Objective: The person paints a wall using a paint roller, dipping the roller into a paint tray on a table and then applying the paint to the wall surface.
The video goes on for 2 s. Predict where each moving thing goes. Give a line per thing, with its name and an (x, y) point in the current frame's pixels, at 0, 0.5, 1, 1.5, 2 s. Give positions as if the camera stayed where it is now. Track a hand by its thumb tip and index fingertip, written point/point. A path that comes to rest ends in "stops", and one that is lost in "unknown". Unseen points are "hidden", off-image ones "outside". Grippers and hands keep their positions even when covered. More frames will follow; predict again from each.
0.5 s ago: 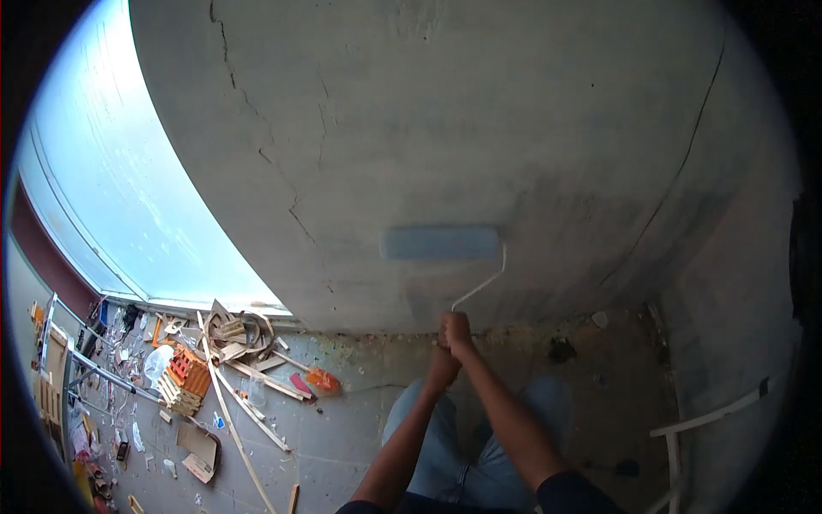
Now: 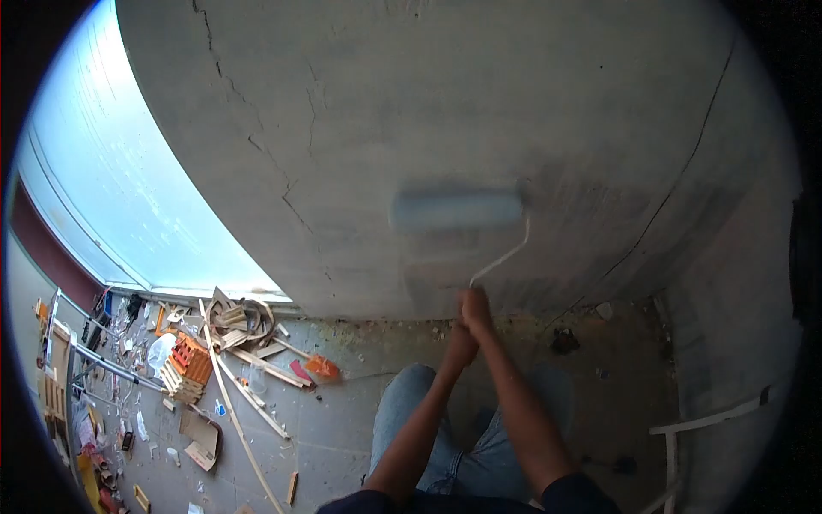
blue paint roller: (459, 209) (455, 181) (440, 154) (438, 140) (439, 125)
left hand: (485, 325)/(477, 320) (495, 306)/(486, 308) (491, 291)/(480, 290) (484, 297)/(473, 298) (475, 280)/(465, 275)
right hand: (459, 290)/(464, 303) (463, 273)/(472, 284) (456, 260)/(462, 269) (454, 228)/(460, 255) (447, 219)/(452, 236)

